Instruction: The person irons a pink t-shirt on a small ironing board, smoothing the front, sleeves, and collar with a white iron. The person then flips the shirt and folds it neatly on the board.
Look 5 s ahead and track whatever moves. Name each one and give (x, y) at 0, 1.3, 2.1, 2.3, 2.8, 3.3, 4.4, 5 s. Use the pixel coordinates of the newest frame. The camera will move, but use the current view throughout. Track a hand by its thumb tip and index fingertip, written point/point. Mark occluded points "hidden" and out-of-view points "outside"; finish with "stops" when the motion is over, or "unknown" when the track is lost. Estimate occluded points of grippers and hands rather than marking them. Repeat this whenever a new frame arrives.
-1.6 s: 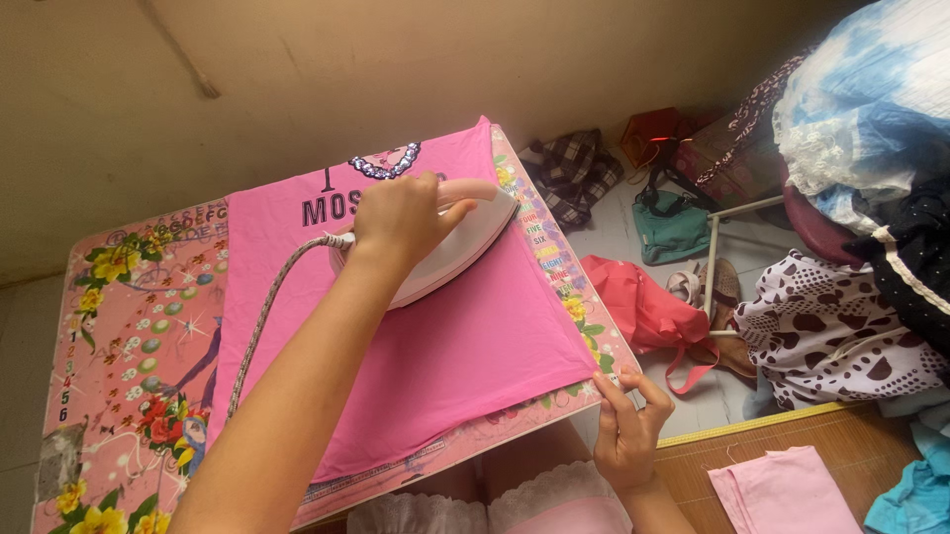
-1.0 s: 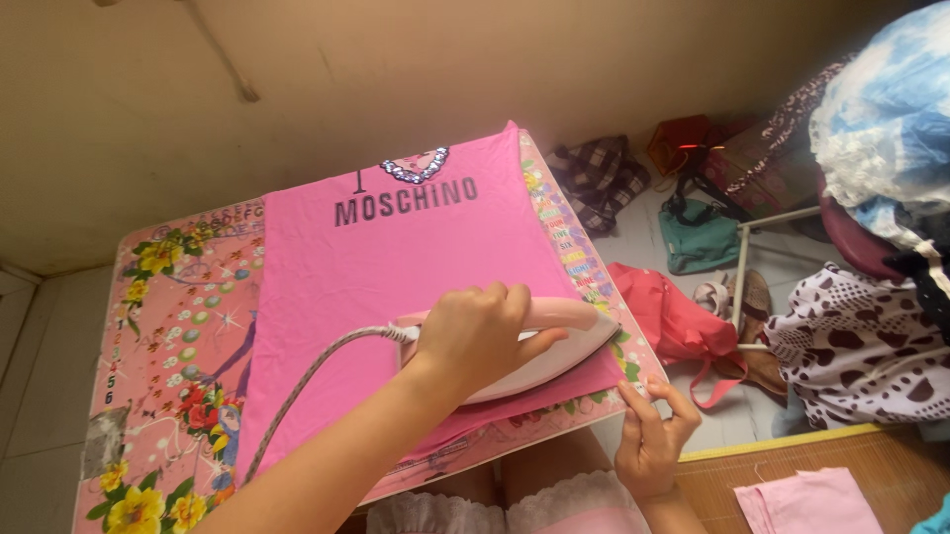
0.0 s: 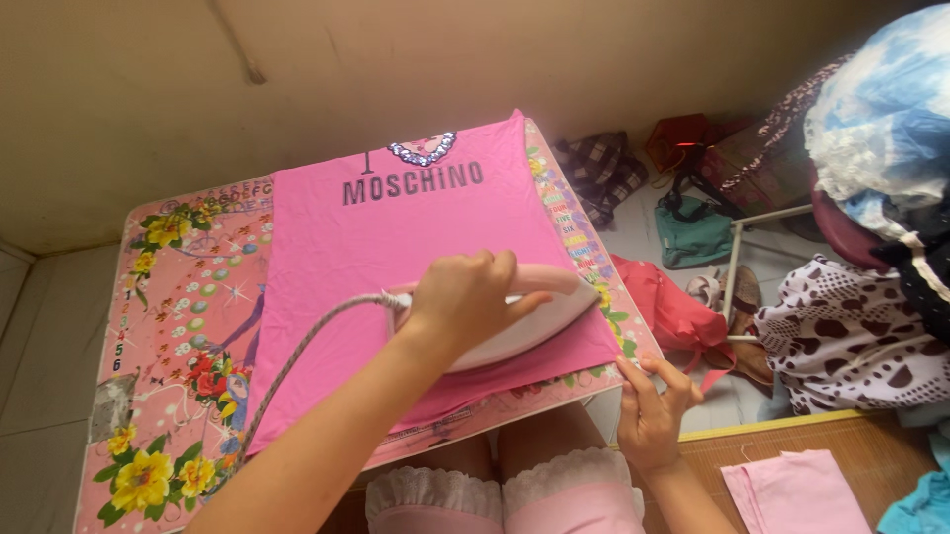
white and pink iron: (496, 314) (472, 263) (455, 262) (500, 319) (464, 245) (474, 330) (463, 259) (439, 335)
left hand: (546, 300)/(492, 285) (512, 231)/(461, 221) (493, 228)/(442, 227) (550, 296)/(494, 286) (513, 211)/(462, 204) (522, 310)/(471, 293) (504, 230)/(454, 220) (478, 319)/(426, 301)

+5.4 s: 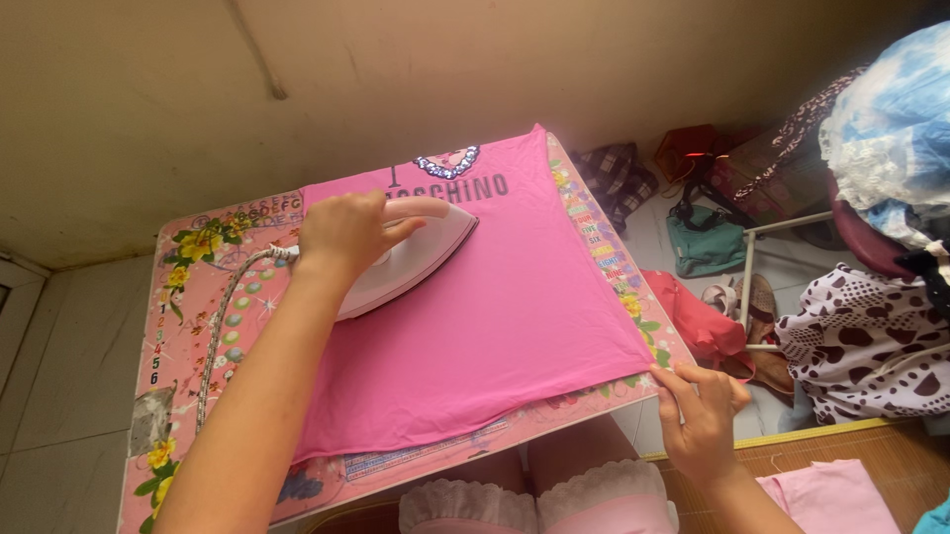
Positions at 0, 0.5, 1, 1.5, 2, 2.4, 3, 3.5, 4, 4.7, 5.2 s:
white and pink iron: (389, 255) (372, 361) (353, 274) (364, 324) (383, 277) (385, 324) (415, 318) (390, 303) (376, 326) (356, 320) (348, 251)
left hand: (424, 223)/(374, 218) (408, 354)/(354, 341) (384, 250)/(334, 247) (395, 311)/(345, 302) (418, 246)/(371, 250) (399, 295)/(379, 291) (402, 253)/(378, 248) (398, 470)/(388, 446) (331, 466)/(319, 441) (334, 473)/(322, 454) (338, 472)/(327, 453)
right hand: (660, 392)/(656, 369) (634, 345)/(633, 324) (556, 337)/(563, 282) (557, 338)/(566, 282) (556, 340)/(566, 283) (554, 340)/(566, 285) (503, 283)/(499, 256) (338, 255)/(352, 220) (344, 296)/(309, 257) (322, 273)/(333, 244) (314, 187)/(334, 167)

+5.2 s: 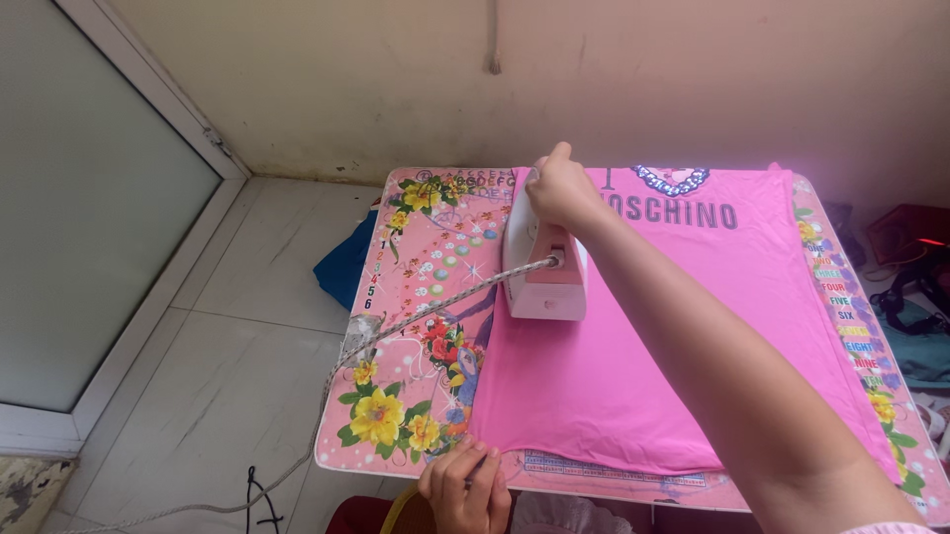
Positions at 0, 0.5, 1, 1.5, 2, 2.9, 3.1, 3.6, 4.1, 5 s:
white and pink iron: (543, 249) (534, 316) (536, 275) (518, 368) (534, 381) (576, 411) (629, 426) (574, 364) (540, 356) (538, 306)
left hand: (501, 469)/(495, 447) (498, 469)/(493, 450) (493, 472)/(488, 455) (454, 481)/(448, 475) (440, 468)/(442, 437) (472, 476)/(473, 448) (471, 477)/(473, 450) (466, 481)/(466, 452) (464, 475)/(463, 452) (474, 484)/(469, 458)
right hand: (535, 178)/(559, 163) (519, 256)/(527, 232) (526, 197)/(545, 187) (510, 302)/(516, 277) (522, 304)/(535, 284) (570, 339)/(580, 314) (621, 361)/(644, 331) (562, 295)/(576, 266) (528, 289)/(535, 261) (528, 232)/(544, 217)

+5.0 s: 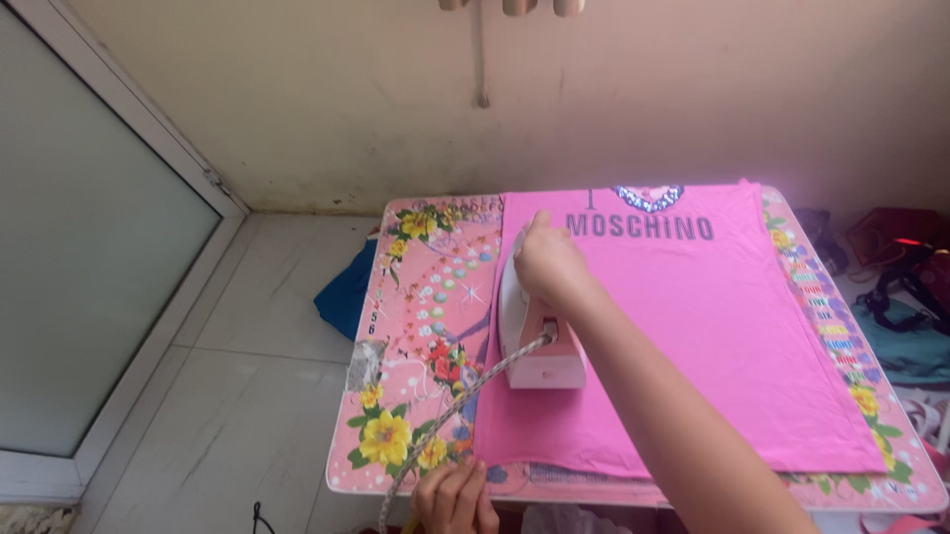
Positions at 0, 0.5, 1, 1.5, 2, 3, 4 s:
white and pink iron: (540, 311) (534, 318) (547, 302) (541, 322) (555, 338) (576, 363) (679, 318)
left hand: (486, 487)/(481, 461) (480, 480)/(477, 459) (488, 489)/(485, 465) (482, 483)/(478, 458) (474, 322)/(452, 293) (487, 341)/(464, 320) (488, 340)/(467, 320)
right hand: (527, 242)/(542, 227) (525, 245)/(535, 233) (540, 233)/(550, 215) (530, 258)/(540, 242) (545, 265)/(554, 252) (558, 308)/(574, 282) (669, 261)/(688, 235)

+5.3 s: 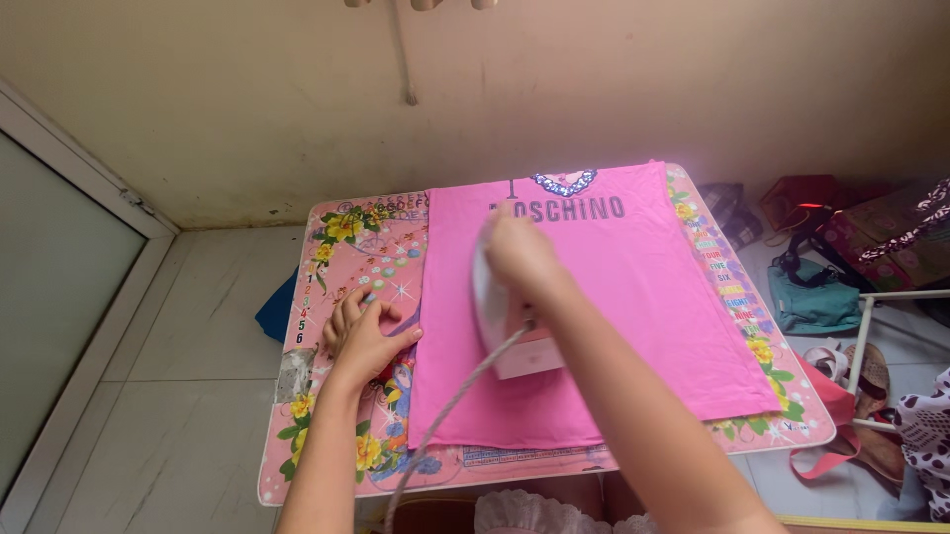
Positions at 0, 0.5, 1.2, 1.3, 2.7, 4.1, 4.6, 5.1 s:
white and pink iron: (517, 303) (556, 317) (693, 307) (682, 316) (712, 349) (611, 315) (517, 316) (619, 311)
right hand: (501, 232)/(508, 218) (531, 239)/(541, 232) (682, 260)/(701, 228) (671, 263)/(690, 232) (699, 293)/(718, 256) (597, 267)/(616, 238) (500, 258)/(499, 239) (612, 261)/(632, 233)

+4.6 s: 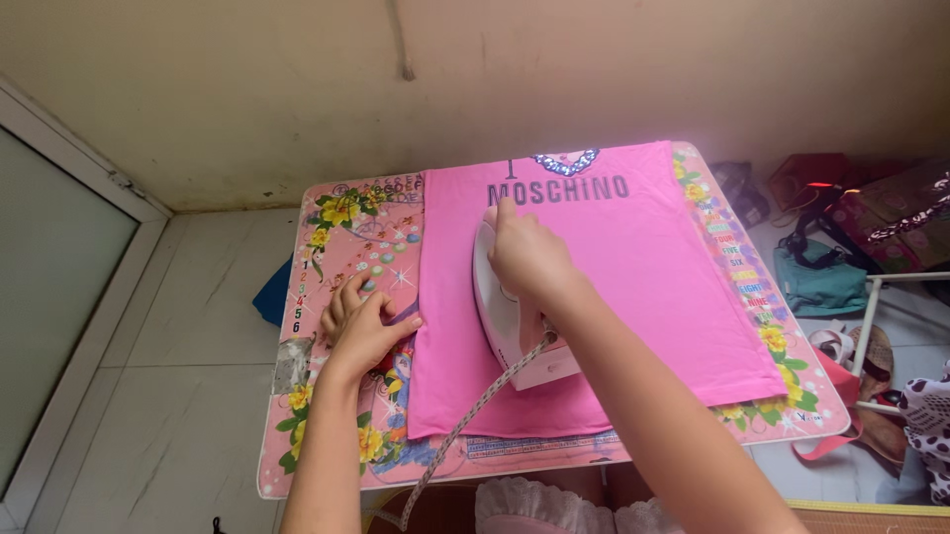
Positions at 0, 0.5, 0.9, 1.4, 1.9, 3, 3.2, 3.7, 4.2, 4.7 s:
white and pink iron: (524, 301) (629, 294) (518, 291) (654, 271) (712, 328) (332, 253) (312, 251) (316, 289) (318, 304) (318, 304)
pink Moschino t-shirt: (576, 289) (576, 289) (576, 289) (576, 289) (576, 289) (576, 289) (576, 289) (560, 283) (585, 337) (579, 362)
left hand: (419, 328)/(389, 323) (421, 327)/(396, 322) (410, 328)/(395, 321) (410, 327)/(400, 322) (414, 328)/(403, 323) (392, 344)/(360, 329) (357, 338)/(337, 330) (379, 350)/(338, 342) (480, 371)/(471, 345) (518, 354)/(483, 310)
right hand: (505, 240)/(503, 221) (621, 242)/(642, 212) (501, 237)/(499, 210) (647, 222)/(667, 186) (702, 277)/(723, 241) (341, 316)/(353, 274) (315, 329)/(323, 296) (573, 323)/(605, 273) (610, 402)/(640, 341) (657, 369)/(681, 314)

